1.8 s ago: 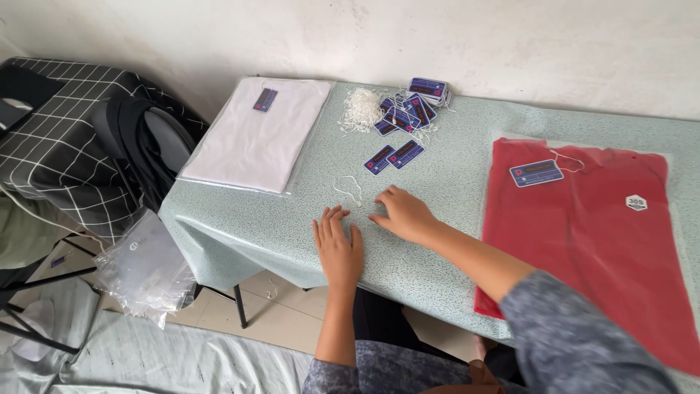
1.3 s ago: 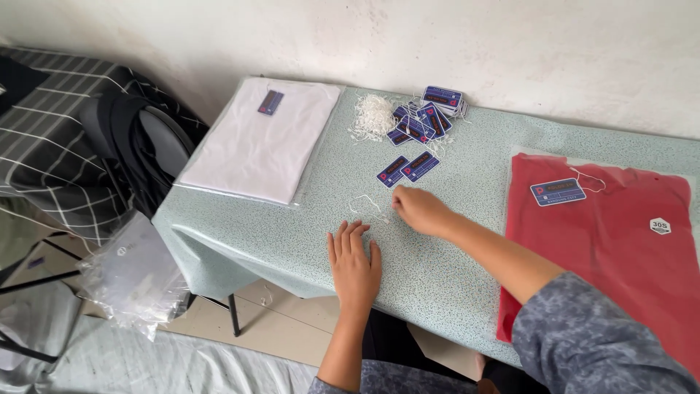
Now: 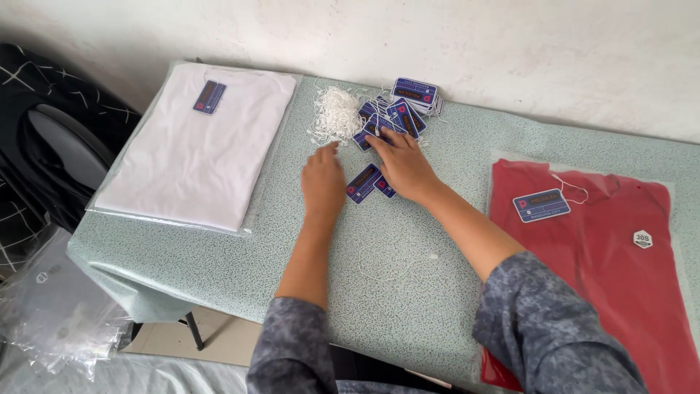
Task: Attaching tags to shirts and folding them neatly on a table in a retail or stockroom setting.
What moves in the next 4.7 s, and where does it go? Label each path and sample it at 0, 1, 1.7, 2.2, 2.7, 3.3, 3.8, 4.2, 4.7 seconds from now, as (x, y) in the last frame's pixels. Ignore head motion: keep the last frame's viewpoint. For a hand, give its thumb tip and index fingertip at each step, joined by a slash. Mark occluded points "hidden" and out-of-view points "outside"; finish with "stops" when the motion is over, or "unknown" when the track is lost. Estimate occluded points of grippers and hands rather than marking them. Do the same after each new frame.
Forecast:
blue hang tag: hidden (366, 153) (324, 157) (322, 149) (314, 149) stops
bunch of blue hang tags: (398, 118) (398, 118) (391, 125) (371, 132) (376, 138) (381, 120) (350, 149) (342, 150) (340, 149)
blue hang tag: (386, 186) (408, 183) stops
left hand: (334, 160)/(337, 146) (353, 146)/(349, 139) (317, 153)/(304, 137) (326, 152)/(322, 135) (365, 174)/(361, 159) (349, 146)/(345, 134) (348, 149)/(359, 150) (350, 151)/(355, 143) (353, 149)/(349, 142)
right hand: (387, 162)/(368, 139) (371, 151)/(372, 147) (402, 137)/(392, 120) (369, 169)/(366, 169) (391, 142)/(398, 140) (394, 128)/(393, 132) (372, 154)/(367, 169) (375, 145)/(366, 144) (386, 139)/(382, 136)

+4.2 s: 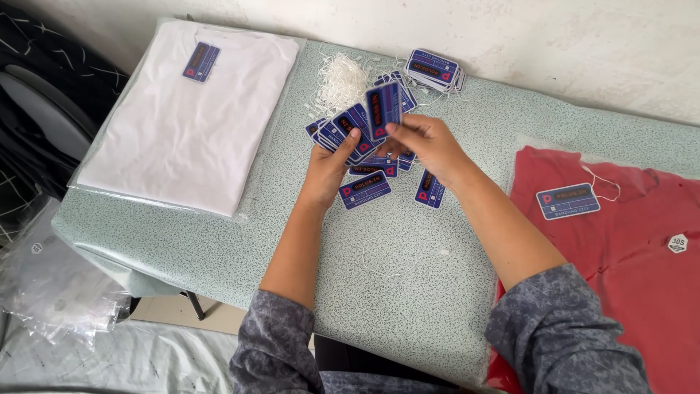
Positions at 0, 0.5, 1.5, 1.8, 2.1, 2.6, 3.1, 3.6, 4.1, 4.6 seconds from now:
bunch of blue hang tags: (348, 132) (346, 131) (354, 139) (348, 138) (352, 137) (388, 112) (411, 105) (403, 110) (396, 113) (416, 99)
left hand: (358, 134)/(363, 124) (361, 133)/(357, 123) (368, 136)/(372, 113) (363, 140)/(363, 124) (365, 132)/(366, 112) (352, 145)/(358, 146) (362, 134)/(366, 130) (361, 136)/(366, 125) (339, 143)/(350, 148) (352, 129)/(363, 108)
right hand: (387, 129)/(376, 127) (400, 122)/(395, 118) (428, 99)/(428, 92) (398, 125)/(391, 117) (428, 103)/(427, 95) (396, 129)/(395, 115) (413, 116)/(410, 91) (401, 117)/(398, 108) (398, 120)/(395, 106) (417, 107)/(417, 94)

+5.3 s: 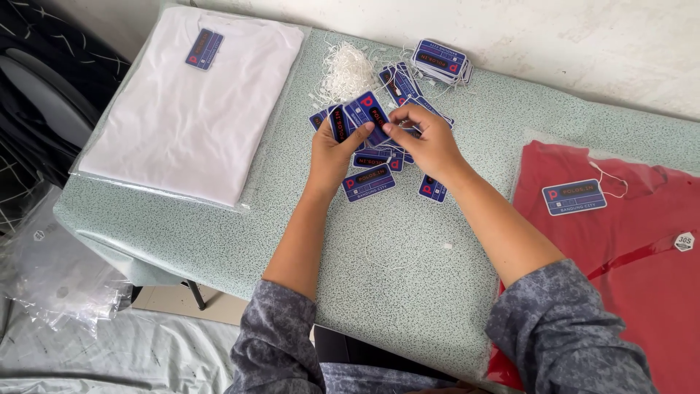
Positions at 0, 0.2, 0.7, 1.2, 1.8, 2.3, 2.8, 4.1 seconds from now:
white string loop: (404, 255) (404, 255) (404, 255) (374, 222) (539, 369) outside outside outside
blue hang tag: (369, 118) (414, 85) (374, 115) (328, 115) (480, 337) outside outside outside
blue hang tag: (340, 125) (350, 172) stops
left hand: (371, 125)/(361, 117) (349, 112)/(347, 99) (365, 123)/(366, 116) (334, 124)/(349, 116) (488, 328)/(495, 309) outside/(604, 382) outside outside
right hand: (385, 128)/(388, 121) (427, 96)/(427, 95) (398, 117)/(395, 90) (388, 231)/(385, 229) (529, 362)/(523, 349) outside outside outside

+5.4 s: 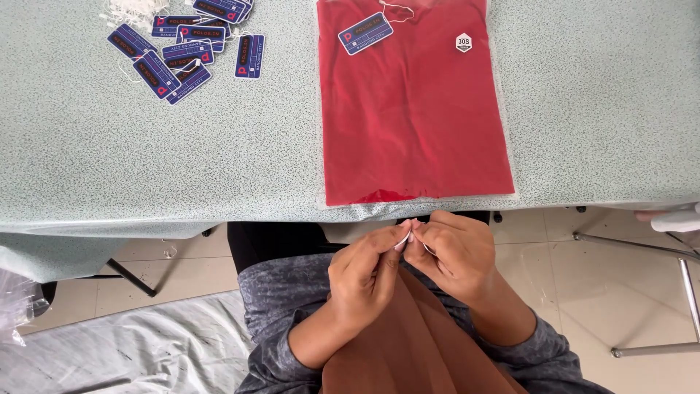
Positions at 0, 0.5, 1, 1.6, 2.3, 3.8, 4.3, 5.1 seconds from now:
white string loop: (416, 235) (431, 242) (436, 254) (427, 228) (408, 219) (402, 229) stops
blue hang tag: (401, 241) (398, 241) (403, 242) (392, 236) (388, 238) (384, 232) (378, 232) (386, 236)
left hand: (397, 243)/(403, 230) (394, 239)/(401, 223) (401, 240)/(409, 223) (395, 223)/(397, 204) (398, 233)/(399, 221) (397, 233)/(400, 223) (392, 224)/(395, 224) (394, 224)/(396, 220)
right hand: (411, 229)/(418, 240) (419, 239)/(437, 224) (437, 257)/(436, 247) (438, 230)/(437, 228) (414, 220)/(411, 214) (406, 225)/(407, 225) stops

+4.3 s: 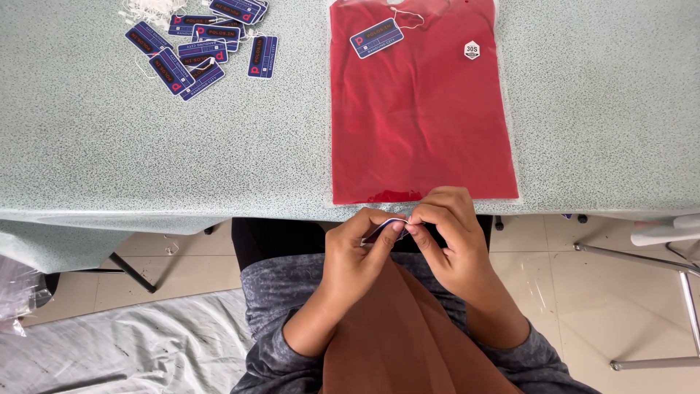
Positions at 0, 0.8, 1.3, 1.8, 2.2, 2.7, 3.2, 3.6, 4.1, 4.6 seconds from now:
blue hang tag: (384, 230) (391, 233) (389, 229) (387, 227) (393, 228) (396, 231) (400, 233) (399, 233) (379, 229) (337, 210)
left hand: (398, 222)/(401, 222) (401, 222)/(403, 217) (394, 216)/(395, 194) (395, 221)/(386, 189) (398, 228)/(397, 213) (399, 235)/(393, 214) (400, 236)/(394, 218) (396, 233)/(390, 218) (379, 230)/(373, 215) (340, 212)/(332, 200)
right hand: (410, 221)/(410, 221) (409, 221)/(411, 225) (408, 214)/(408, 216) (408, 212)/(409, 214) (422, 201)/(404, 199) (414, 215)/(406, 212) (414, 224)/(411, 224) (409, 223)/(409, 223) (437, 206)/(433, 207) (460, 178)/(450, 162)

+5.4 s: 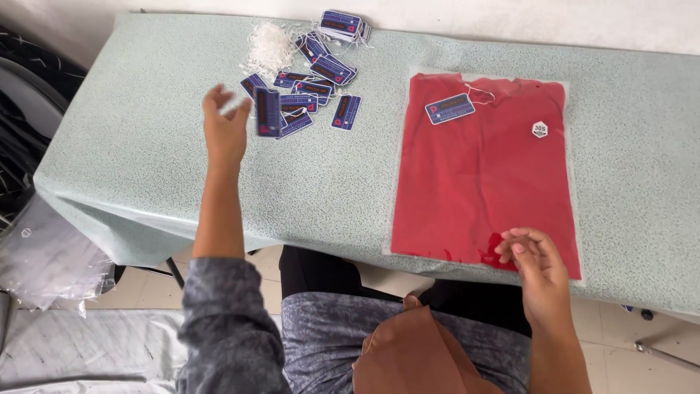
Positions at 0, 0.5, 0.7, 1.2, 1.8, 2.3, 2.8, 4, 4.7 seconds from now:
blue hang tag: (268, 112) (285, 119) stops
stack of blue hang tags: (342, 26) (342, 26) (342, 26) (336, 24) (330, 38) (331, 42) (352, 4) (360, 103) (345, 90)
blue hang tag: hidden hidden hidden hidden hidden hidden hidden (375, 88) (389, 84)
left hand: (245, 100)/(222, 87) (380, 142)/(381, 139) (383, 121)/(380, 115) (381, 114)/(376, 112) (378, 108)/(377, 101) (378, 110)/(377, 104) (381, 109)/(382, 105) (366, 98)/(375, 95) (358, 97)/(346, 83)
right hand: (515, 245)/(511, 233) (508, 237)/(493, 217) (442, 170)/(424, 148) (350, 28)/(361, 23) (332, 51)/(354, 34) (327, 66)/(347, 44) (368, 27)/outside (364, 101)/(370, 68) (378, 87)/(381, 78)

